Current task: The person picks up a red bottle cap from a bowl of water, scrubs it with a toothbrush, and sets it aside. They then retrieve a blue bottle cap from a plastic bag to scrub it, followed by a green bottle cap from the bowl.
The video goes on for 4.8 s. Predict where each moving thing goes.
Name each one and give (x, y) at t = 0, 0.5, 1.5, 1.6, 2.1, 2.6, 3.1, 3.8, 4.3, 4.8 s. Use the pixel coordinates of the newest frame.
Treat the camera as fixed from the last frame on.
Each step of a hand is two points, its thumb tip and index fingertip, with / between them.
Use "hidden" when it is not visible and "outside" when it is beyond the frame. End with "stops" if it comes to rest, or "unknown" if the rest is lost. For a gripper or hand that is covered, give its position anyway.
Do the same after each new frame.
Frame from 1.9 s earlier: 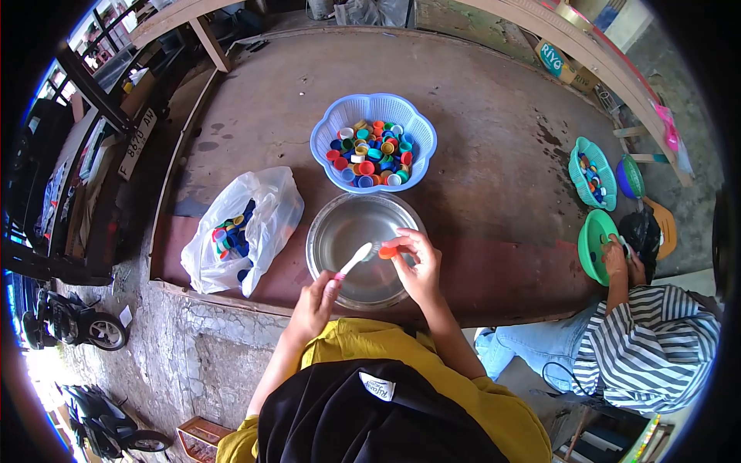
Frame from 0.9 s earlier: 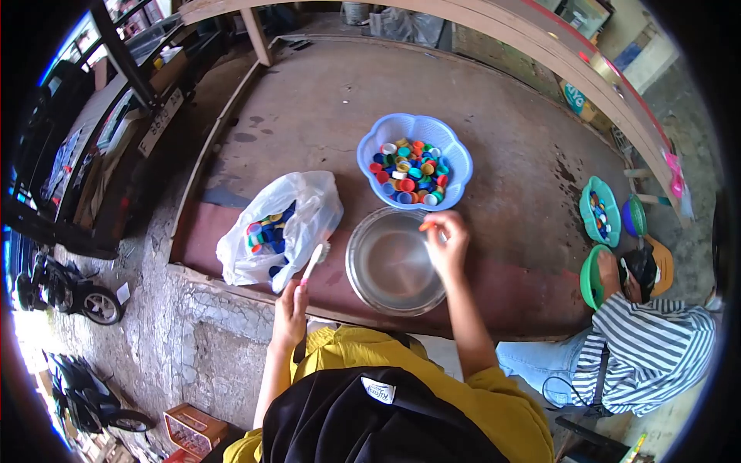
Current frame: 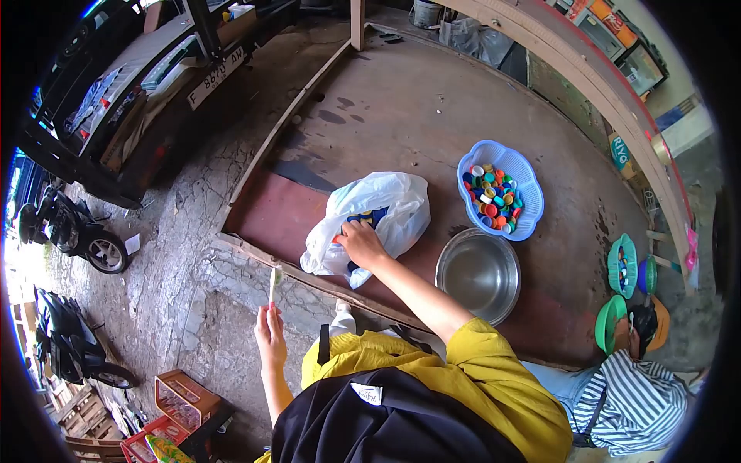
pink and white toothbrush: (272, 296) (277, 285) (426, 291) (439, 295) (449, 286) (462, 277) (479, 276) (480, 276) (486, 291) (484, 285)
orange-red bottle cap: (337, 240) (345, 244) (477, 267) (487, 277) (483, 280) (489, 277) (510, 281) (505, 278) (498, 279) (500, 281)
left hand: (270, 307)/(279, 311) (273, 299)/(281, 304) (418, 303)/(413, 307) (431, 305)/(427, 309) (442, 297)/(437, 303) (454, 288)/(448, 291) (473, 287)/(466, 287) (472, 286)/(467, 284) (479, 302)/(472, 301) (477, 297)/(470, 295)
right hand: (341, 241)/(343, 242) (350, 249)/(350, 248) (477, 275)/(477, 266) (487, 285)/(487, 274) (484, 287)/(483, 277) (488, 285)/(492, 274) (508, 287)/(516, 279) (503, 286)/(511, 273) (496, 289)/(501, 269) (500, 290)/(504, 276)

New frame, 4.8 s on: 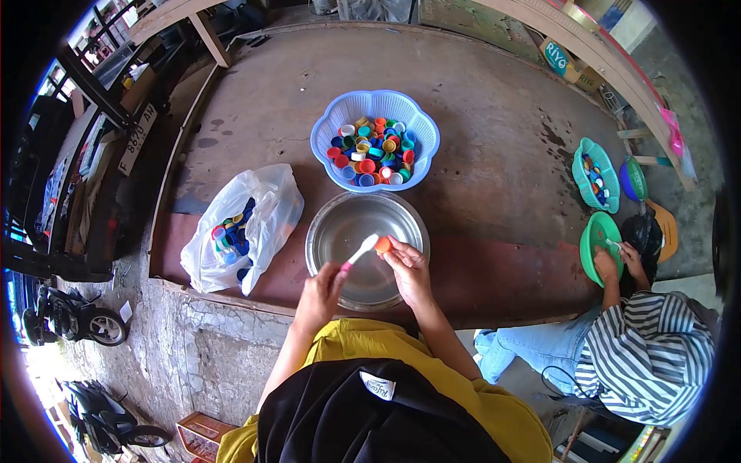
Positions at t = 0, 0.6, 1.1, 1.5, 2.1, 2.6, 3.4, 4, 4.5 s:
left hand: (345, 274)/(341, 274) (339, 276)/(336, 277) (341, 277)/(338, 279) (346, 280)/(344, 283) (349, 277)/(348, 283) (341, 274)/(344, 284) (343, 275)/(343, 289) stops

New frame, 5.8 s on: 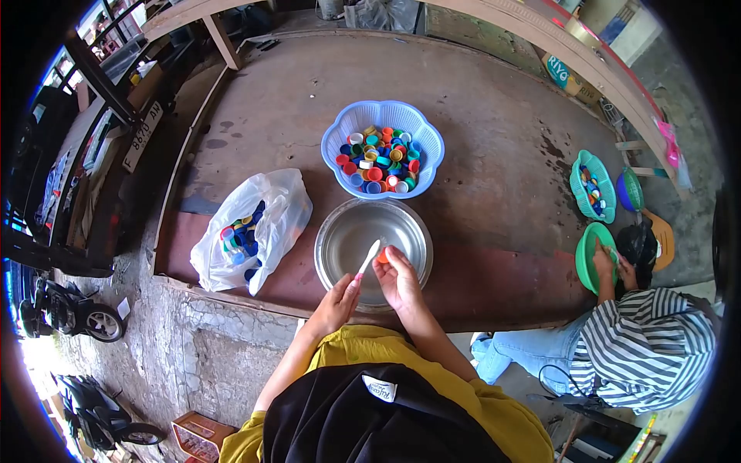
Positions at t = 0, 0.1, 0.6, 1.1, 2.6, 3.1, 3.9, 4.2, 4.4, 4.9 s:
pink and white toothbrush: (365, 266) (360, 270) (350, 268) (275, 276) (213, 253) (290, 251) (324, 235) (330, 229) (330, 225) (313, 220)
light blue bottle cap: hidden hidden hidden hidden (360, 254) (376, 255) (385, 244) (388, 238) stops
left hand: (355, 280)/(356, 293) (351, 282)/(349, 296) (341, 280)/(337, 281) (268, 290)/(267, 292) (206, 268)/(211, 271) (276, 275)/(279, 271) (308, 253)/(315, 252) (312, 248)/(321, 247) (311, 245)/(313, 243) (296, 225)/(299, 224)
right hand: (390, 250)/(390, 246) (398, 246)/(397, 242) (387, 259)/(384, 256) (384, 240)/(384, 237) (355, 259)/(361, 241) (373, 264)/(377, 246) (382, 256)/(388, 235) (387, 251)/(395, 224) (387, 247)/(391, 222) (393, 251)/(400, 222)

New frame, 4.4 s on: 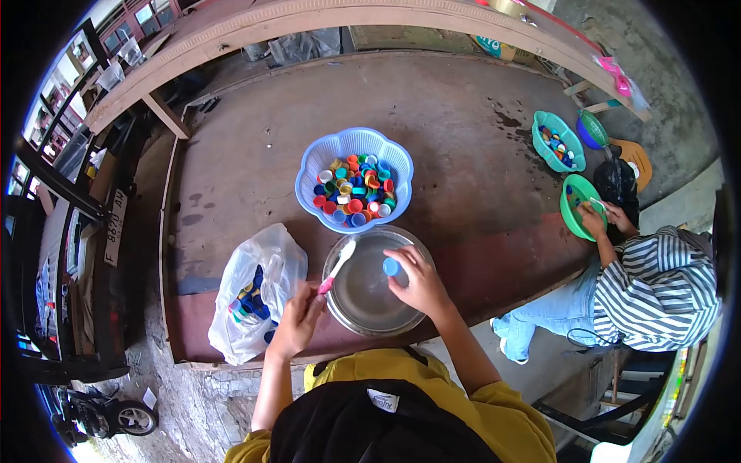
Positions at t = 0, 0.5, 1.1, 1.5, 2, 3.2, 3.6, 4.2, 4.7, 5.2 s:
pink and white toothbrush: (333, 273) (314, 271) (374, 291) (374, 287) (369, 298) (357, 289) (362, 293) (354, 294) (359, 287) (323, 299)
light blue bottle cap: (391, 266) (394, 267) (393, 271) (390, 278) (394, 277) (393, 284) (390, 285) (392, 286) (367, 244) (369, 251)
left hand: (322, 297)/(323, 295) (300, 281)/(301, 278) (358, 305)/(358, 311) (361, 302)/(359, 307) (348, 311)/(349, 316) (345, 303)/(343, 309) (348, 308)/(345, 308) (340, 307)/(338, 308) (347, 301)/(345, 303) (313, 315)/(311, 323)
right hand: (392, 275)/(388, 251) (397, 275)/(395, 246) (391, 284)/(415, 243) (385, 289)/(410, 248) (390, 290)/(412, 252) (390, 297)/(402, 257) (386, 297)/(404, 252) (389, 295)/(410, 250) (400, 273)/(405, 255) (374, 252)/(372, 245)

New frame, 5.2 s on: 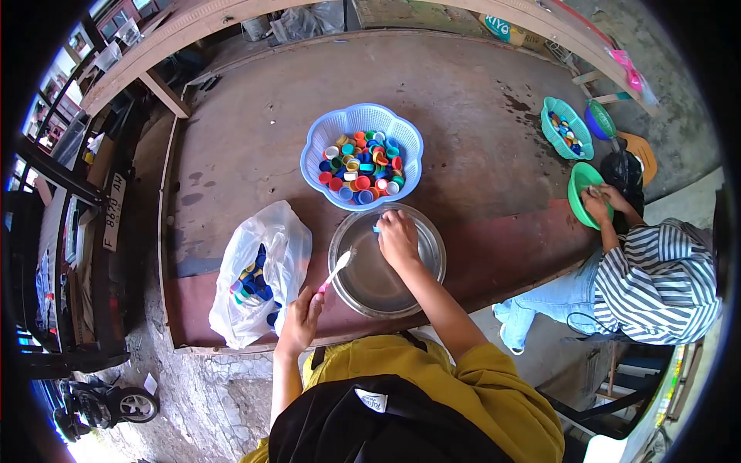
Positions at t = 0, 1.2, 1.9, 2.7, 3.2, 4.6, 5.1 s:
pink and white toothbrush: (330, 279) (348, 254) (361, 267) (373, 279) (373, 275) (373, 276) (378, 280)
light blue bottle cap: (377, 229) (400, 261) (396, 259) (402, 265) (408, 266) (400, 256) (406, 263)
left hand: (320, 295)/(318, 303) (336, 265)/(333, 268) (353, 288)/(351, 286) (359, 294)/(356, 292) stops
right hand: (382, 231)/(381, 224) (394, 265)/(394, 244) (398, 267)/(395, 248) (411, 261)/(394, 257) (418, 255)/(400, 267) (397, 267)/(405, 245) (403, 272)/(414, 252)

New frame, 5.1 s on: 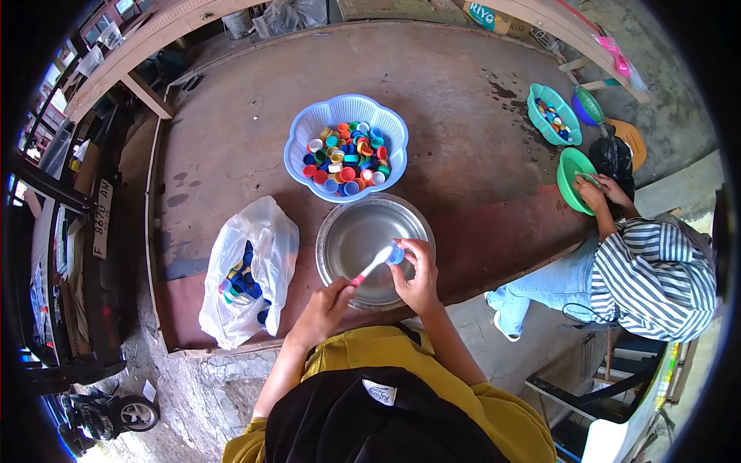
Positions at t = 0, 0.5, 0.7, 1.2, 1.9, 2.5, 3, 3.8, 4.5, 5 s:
pink and white toothbrush: (366, 272) (369, 276) (362, 272) (369, 275) (351, 262) (366, 272) (368, 274) (375, 268) (364, 274) (358, 271)
left hand: (347, 287)/(346, 287) (350, 289)/(349, 287) (350, 289)/(347, 289) (356, 292)/(355, 297) (344, 282)/(342, 281) (352, 291)/(349, 291) (354, 290)/(353, 293) (360, 286)/(356, 283) (350, 293)/(347, 303) (344, 288)/(341, 291)
right hand: (392, 263)/(402, 242) (391, 266)/(400, 244) (389, 264)/(403, 238) (390, 268)/(390, 244) (401, 256)/(400, 233) (393, 259)/(405, 236) (396, 259)/(394, 237) (399, 259)/(414, 237) (386, 267)/(404, 247) (387, 266)/(413, 226)

